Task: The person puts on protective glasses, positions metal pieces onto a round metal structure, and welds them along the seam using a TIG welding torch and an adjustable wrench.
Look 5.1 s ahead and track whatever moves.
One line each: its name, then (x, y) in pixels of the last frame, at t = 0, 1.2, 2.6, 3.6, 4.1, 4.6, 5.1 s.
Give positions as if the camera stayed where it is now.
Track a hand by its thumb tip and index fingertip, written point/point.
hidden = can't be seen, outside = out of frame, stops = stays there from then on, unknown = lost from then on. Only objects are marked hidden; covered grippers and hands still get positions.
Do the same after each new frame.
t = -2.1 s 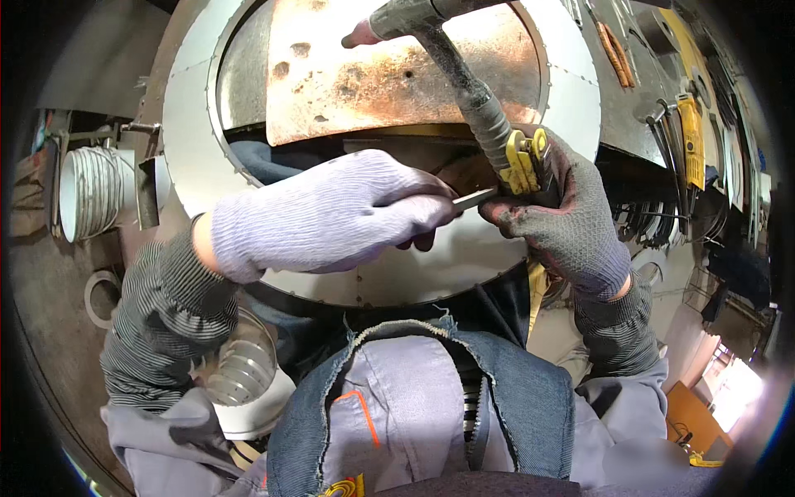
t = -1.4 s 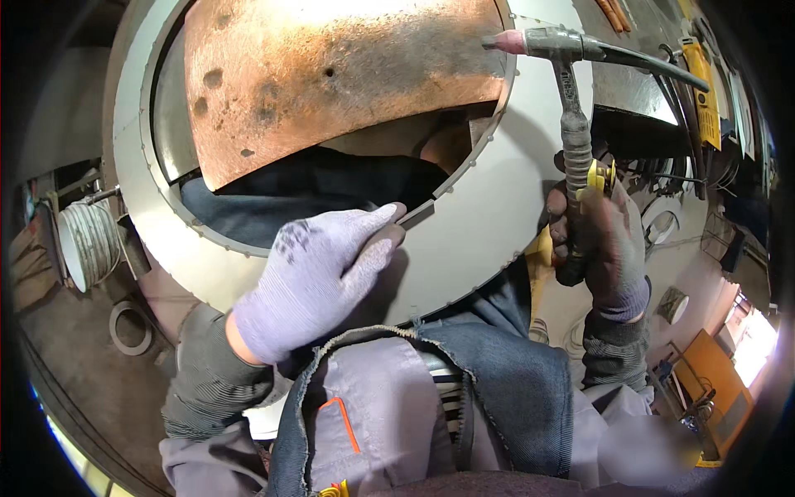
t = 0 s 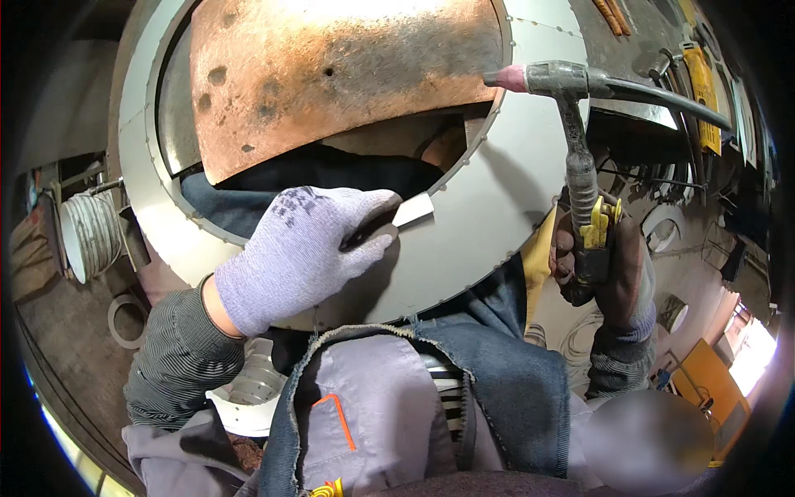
TIG welding torch with pink nozzle: (579, 159) (589, 170) (595, 175) (598, 210) (603, 219) (549, 244) (539, 247)
narrow curved metal strip: (404, 214) (415, 229) (410, 215) (404, 220) (409, 211) stops
left hand: (385, 239)/(391, 200) (393, 251)/(404, 213) (398, 226)/(406, 222) (415, 221)/(413, 217) (406, 224)/(402, 221) stops
right hand: (633, 211)/(576, 193) (624, 217)/(578, 199) (650, 210)/(582, 206) (641, 255)/(599, 231) (652, 274)/(605, 236) (605, 290)/(568, 253) (603, 299)/(574, 256)

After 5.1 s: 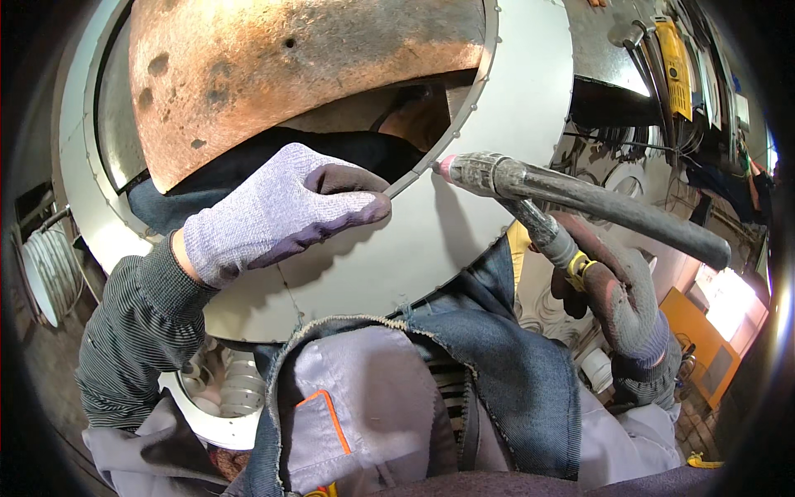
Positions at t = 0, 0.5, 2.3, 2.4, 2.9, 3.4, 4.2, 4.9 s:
TIG welding torch with pink nozzle: (532, 219) (528, 220) (519, 232) (517, 231) (532, 224) (530, 226) (519, 228) (509, 228)
narrow curved metal strip: (395, 189) (399, 187) (397, 185) (396, 186) (399, 187) (380, 204) (374, 206) (386, 195)
left hand: (394, 216)/(381, 205) (400, 210)/(385, 208) (394, 209)/(384, 203) (395, 208)/(381, 202) (395, 211)/(384, 205) (331, 257)/(333, 233) (344, 238)/(347, 213) (401, 254)/(353, 209)
right hand: (608, 269)/(563, 224) (571, 286)/(554, 256) (572, 284)/(543, 233) (575, 287)/(544, 233) (602, 277)/(560, 226) (593, 283)/(558, 232) (567, 289)/(545, 253) (565, 280)/(538, 235)

